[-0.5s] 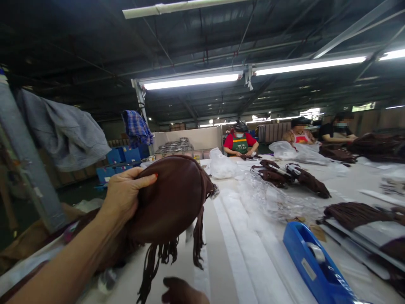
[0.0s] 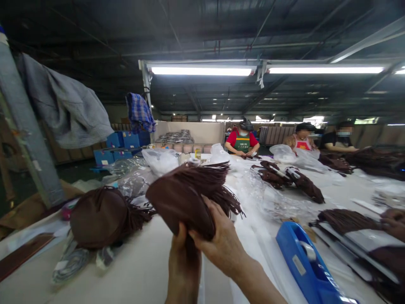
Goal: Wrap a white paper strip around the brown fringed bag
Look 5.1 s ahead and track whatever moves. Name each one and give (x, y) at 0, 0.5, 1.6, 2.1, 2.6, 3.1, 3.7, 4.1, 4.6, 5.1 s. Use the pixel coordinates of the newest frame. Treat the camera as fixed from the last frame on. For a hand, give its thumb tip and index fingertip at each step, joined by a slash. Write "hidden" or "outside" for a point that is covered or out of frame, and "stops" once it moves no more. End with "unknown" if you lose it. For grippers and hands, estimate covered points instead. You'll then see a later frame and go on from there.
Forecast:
brown fringed bag: (187, 199) (191, 260) (193, 268) (195, 268) (192, 264) (188, 267) (187, 267) (188, 267) stops
left hand: (183, 222)/(186, 218) (172, 269)/(169, 238) (189, 274)/(189, 259) (152, 285)/(151, 282) (165, 279)/(159, 268) (163, 266)/(156, 267) (159, 276)/(155, 270) (163, 270)/(162, 264) (162, 270)/(148, 276) (162, 271)/(160, 266)
right hand: (197, 237)/(199, 201) (217, 285)/(216, 246) (229, 279)/(221, 256) (235, 281)/(239, 268) (223, 268)/(225, 257) (220, 269)/(224, 255) (219, 279)/(221, 265) (217, 267)/(220, 268) (217, 266)/(228, 269) (218, 268)/(230, 269)

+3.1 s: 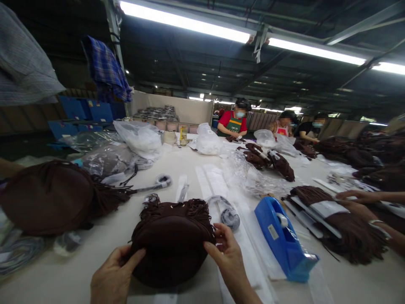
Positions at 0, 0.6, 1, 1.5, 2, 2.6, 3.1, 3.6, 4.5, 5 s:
left hand: (142, 246)/(135, 247) (138, 256)/(133, 250) (141, 251)/(141, 244) (141, 251)/(123, 258) (141, 250)/(139, 245) (144, 250)/(137, 253) (140, 245)/(127, 250) (138, 248)/(134, 242) (121, 264)/(125, 264) (130, 259)/(120, 245)
right hand: (205, 243)/(209, 229) (203, 251)/(205, 238) (202, 241)/(204, 241) (202, 240)/(213, 241) (203, 241)/(214, 240) (202, 243)/(213, 244) (200, 245)/(213, 242) (197, 246)/(200, 238) (201, 257)/(205, 255) (198, 253)/(205, 253)

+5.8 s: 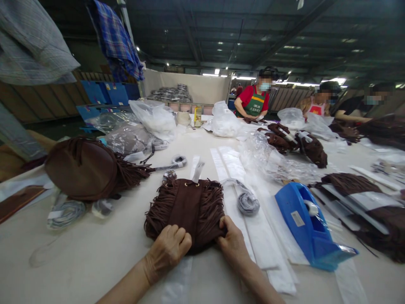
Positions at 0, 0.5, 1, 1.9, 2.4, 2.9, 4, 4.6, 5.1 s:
brown fringed bag: (186, 215) (186, 215) (186, 215) (186, 204) (190, 212) (191, 216) (188, 221) stops
left hand: (186, 239)/(188, 240) (181, 241)/(191, 230) (182, 250)/(187, 235) (180, 229)/(189, 218) (186, 241)/(195, 228) (198, 256)/(202, 237) (163, 232)/(156, 220) (156, 234)/(164, 232) (166, 201)/(175, 193)
right hand: (222, 239)/(220, 231) (207, 232)/(202, 234) (204, 250)/(191, 238) (174, 299)/(167, 288) (195, 295)/(187, 287) (209, 269)/(193, 259) (189, 237)/(187, 232) (190, 245)/(187, 235) (192, 244)/(189, 234)

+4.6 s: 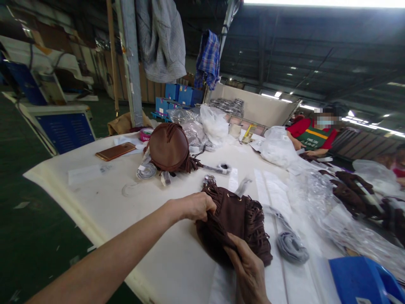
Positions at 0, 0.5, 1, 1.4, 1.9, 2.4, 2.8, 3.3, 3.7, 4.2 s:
left hand: (202, 220)/(210, 223) (215, 197)/(225, 194) (203, 227)/(202, 215) (199, 227)/(204, 220) (194, 229)/(196, 225) (194, 229)/(198, 226) (195, 226)/(197, 219) (191, 227)/(194, 228) (202, 233)/(211, 227) (205, 224)/(206, 236)

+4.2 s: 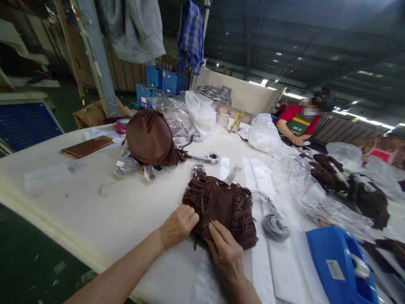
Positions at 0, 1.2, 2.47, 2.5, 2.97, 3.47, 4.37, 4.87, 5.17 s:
brown fringed bag: (220, 212) (222, 209) (222, 213) (222, 212) (221, 214) (217, 210) (228, 199) (232, 193) (226, 192)
left hand: (194, 215)/(195, 227) (208, 232)/(219, 225) (223, 224)/(229, 212) (222, 224)/(228, 212) (221, 224)/(228, 210) (213, 224)/(219, 209) (233, 186)/(230, 185) (230, 191)/(229, 187) (232, 191)/(230, 187)
right hand: (212, 236)/(208, 223) (215, 237)/(209, 224) (234, 254)/(230, 233) (241, 256)/(238, 232) (263, 252)/(256, 235) (221, 217)/(228, 206) unknown

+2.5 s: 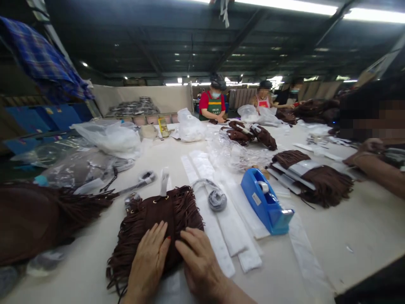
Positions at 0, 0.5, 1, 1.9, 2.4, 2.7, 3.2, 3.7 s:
brown fringed bag: (157, 232) (159, 234) (161, 231) (167, 212) (169, 203) (165, 205) (165, 209) (168, 206)
left hand: (166, 242)/(169, 224) (169, 241)/(171, 222) (162, 248)/(162, 229) (167, 196)/(166, 196) (171, 200)/(169, 197) stops
right hand: (187, 259)/(173, 241) (206, 236)/(195, 226) (167, 234)/(171, 217) unknown

